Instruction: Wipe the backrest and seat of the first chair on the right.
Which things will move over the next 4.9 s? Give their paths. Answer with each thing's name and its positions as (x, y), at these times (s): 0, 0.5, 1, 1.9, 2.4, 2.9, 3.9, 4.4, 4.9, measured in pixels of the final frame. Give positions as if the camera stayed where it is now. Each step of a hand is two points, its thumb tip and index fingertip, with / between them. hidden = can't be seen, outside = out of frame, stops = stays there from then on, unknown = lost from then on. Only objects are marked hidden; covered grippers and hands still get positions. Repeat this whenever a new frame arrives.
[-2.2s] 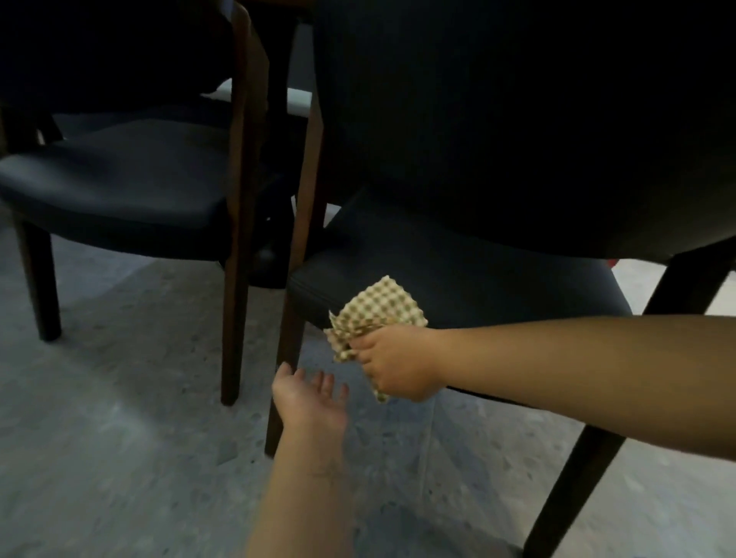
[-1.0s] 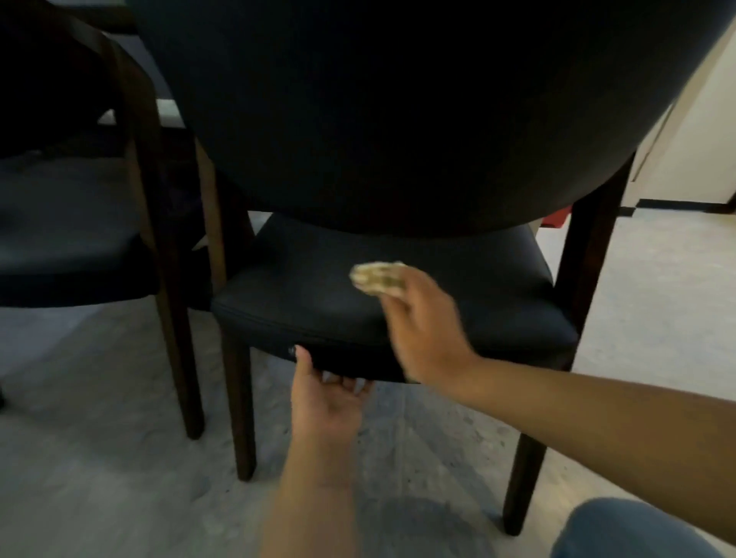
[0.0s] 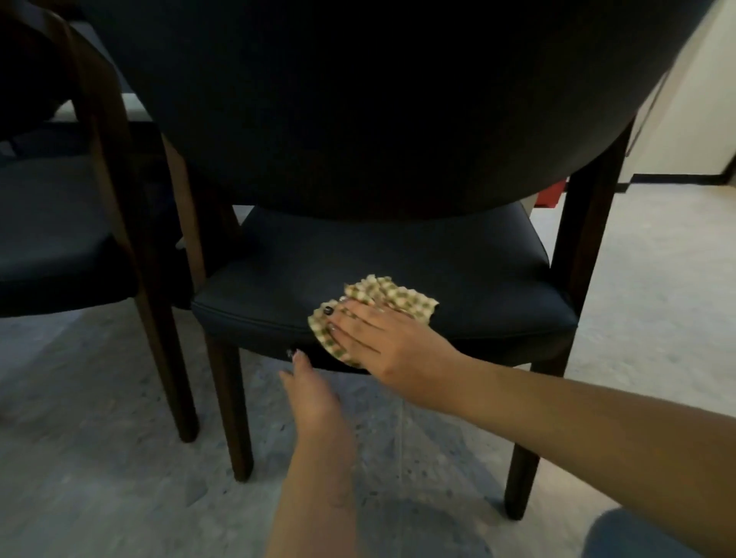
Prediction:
green and cream checkered cloth: (370, 313) (526, 311) (561, 296) (615, 272) (562, 254) (555, 234) (516, 194) (521, 201) (500, 173)
black padded chair with wooden frame: (391, 242) (391, 242) (391, 242) (391, 242) (391, 242) (475, 228) (437, 227) (429, 227) (429, 238)
left hand: (297, 350)/(276, 363) (405, 301)/(373, 265) (570, 271)/(545, 238) (637, 192)/(598, 204) (583, 217)/(576, 222) (651, 157)/(604, 180) (627, 183)/(615, 179) (620, 183)/(608, 179) (598, 150)/(567, 125)
right hand: (368, 345)/(343, 323) (537, 352)/(493, 321) (563, 276)/(556, 246) (606, 271)/(601, 249) (555, 257)/(530, 271) (542, 230)/(520, 239) (525, 201)/(516, 191) (529, 210)/(515, 193) (505, 171)/(492, 176)

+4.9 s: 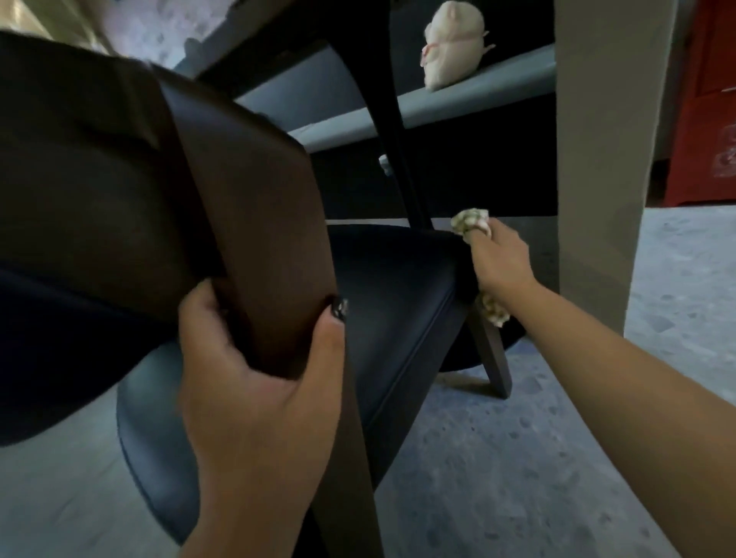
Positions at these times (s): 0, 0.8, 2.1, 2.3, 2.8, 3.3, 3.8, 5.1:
green and cream checkered cloth: (474, 230) (485, 244) (493, 403) (492, 407) (521, 337) (433, 329) (332, 249) (353, 253)
black padded chair with wooden frame: (357, 322) (272, 368) (301, 430) (268, 411) (227, 397) stops
left hand: (347, 299)/(270, 263) (332, 284)/(295, 312) unknown
right hand: (476, 229)/(467, 233) (439, 240)/(461, 251) (418, 380)/(448, 383) (419, 386)/(444, 389) (477, 293)/(483, 281) (429, 342)/(414, 326) (328, 256)/(320, 258) (366, 261)/(351, 270)

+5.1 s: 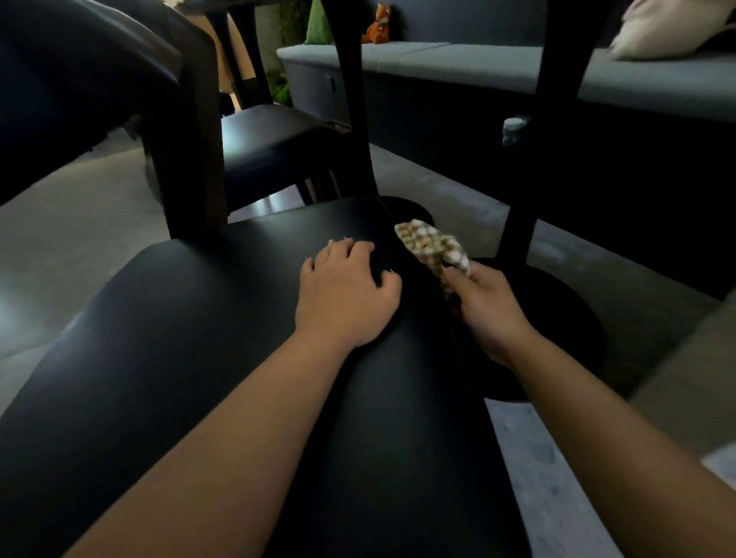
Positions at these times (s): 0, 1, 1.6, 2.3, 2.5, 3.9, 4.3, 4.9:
green and cream checkered cloth: (435, 250) (484, 284) (449, 274) (440, 248) (439, 246) (417, 319) (489, 295) (482, 268)
left hand: (387, 267)/(369, 240) (354, 226)/(380, 229) (424, 257)/(433, 240) (415, 223)/(437, 226) (414, 245)/(426, 226) (393, 227)/(409, 224) (465, 279)/(463, 235) (415, 262)/(441, 241)
right hand: (444, 266)/(423, 269) (509, 204)/(485, 220) (482, 244)/(535, 202) (475, 242)/(447, 253) (485, 250)/(461, 249) (459, 282)/(435, 252) (505, 216)/(491, 208) (536, 257)/(519, 244)

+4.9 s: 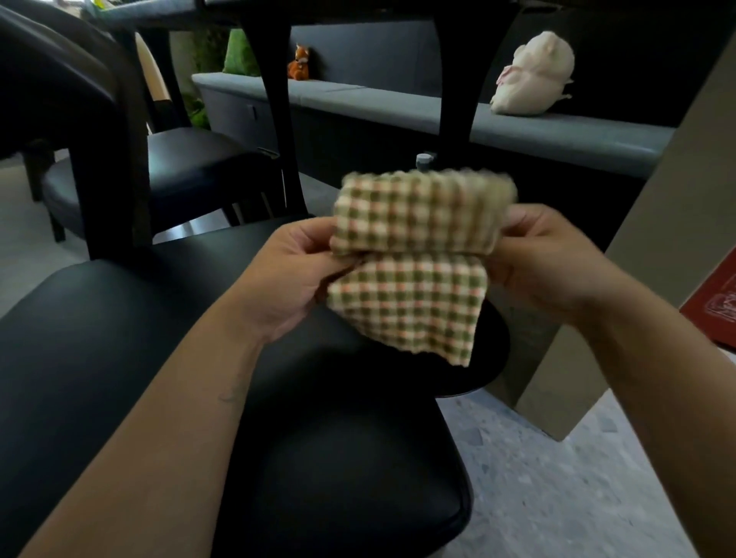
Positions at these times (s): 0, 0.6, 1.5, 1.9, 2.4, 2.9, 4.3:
green and cream checkered cloth: (417, 259) (465, 250) (325, 223) (361, 201) (264, 179) hidden (294, 223)
left hand: (365, 259)/(386, 239) (299, 263)/(296, 239) (295, 273)/(260, 269) (257, 230)/(213, 187) (202, 307)/(191, 238) (201, 309)/(182, 243) (203, 309)/(178, 247)
right hand: (455, 249)/(442, 238) (475, 230)/(483, 226) (320, 229)/(313, 216) (355, 173)/(348, 189) (265, 168)/(254, 171) (132, 243)/(143, 258) (299, 213)/(302, 222)

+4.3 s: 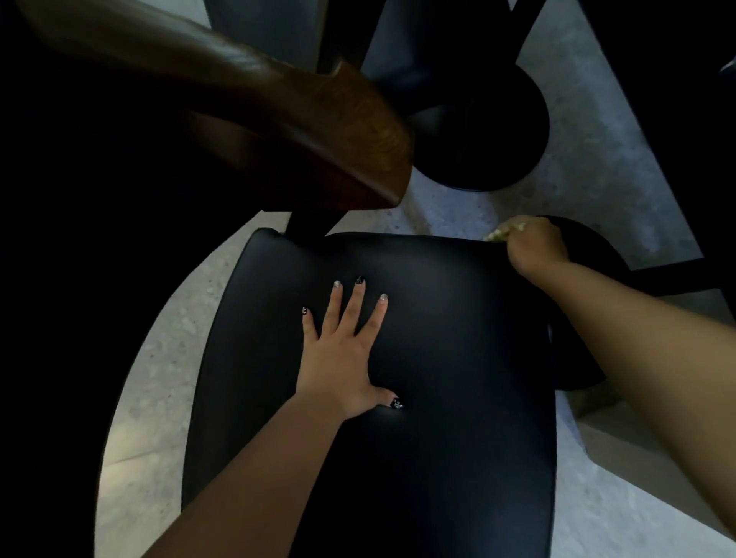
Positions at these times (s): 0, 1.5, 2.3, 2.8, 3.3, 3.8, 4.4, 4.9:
green and cream checkered cloth: (504, 231) outside (487, 256) (484, 433) outside (458, 279) (424, 379) outside
left hand: (396, 392)/(383, 290) outside/(427, 429) (367, 545)/(360, 384) (365, 548)/(362, 386) (349, 548)/(365, 393) (279, 515)/(315, 391) stops
right hand: (519, 233)/(512, 228) outside (473, 289)/(451, 247) (472, 499)/(449, 433) outside (465, 314)/(456, 270) (415, 430)/(395, 377) outside

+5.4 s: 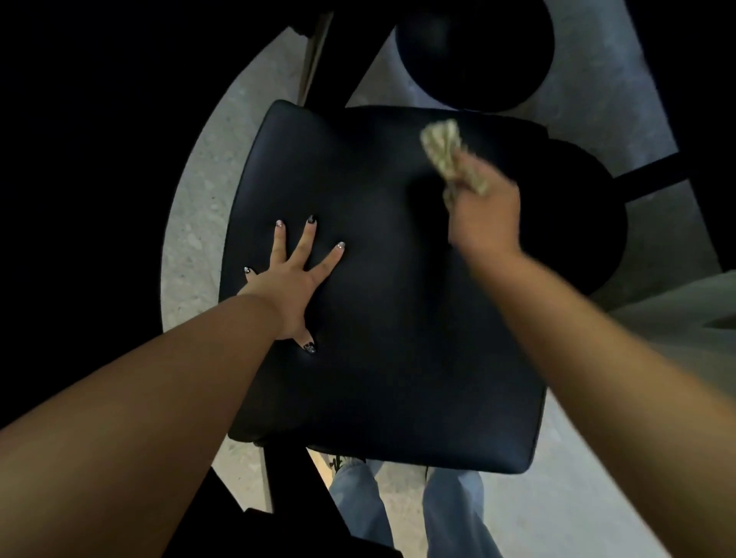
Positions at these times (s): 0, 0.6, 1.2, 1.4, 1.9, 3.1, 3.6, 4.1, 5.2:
green and cream checkered cloth: (449, 155) (403, 220) (394, 406) (401, 411) (398, 80) (365, 220) (304, 120) (260, 319) (305, 255)
left hand: (310, 346)/(339, 245) (312, 349)/(339, 247) (312, 350)/(340, 242) (302, 344)/(310, 235) (296, 327)/(249, 237) (254, 310)/(246, 244) (258, 285)/(244, 244) (211, 260)/(197, 244) (226, 202)/(269, 227)
right hand: (453, 184)/(446, 157) (413, 272)/(377, 230) (396, 466)/(361, 430) (424, 441)/(384, 403) (417, 102)/(403, 69) (375, 221)/(350, 191) (286, 152)/(267, 121) (253, 376)/(236, 369) (312, 318)/(286, 293)

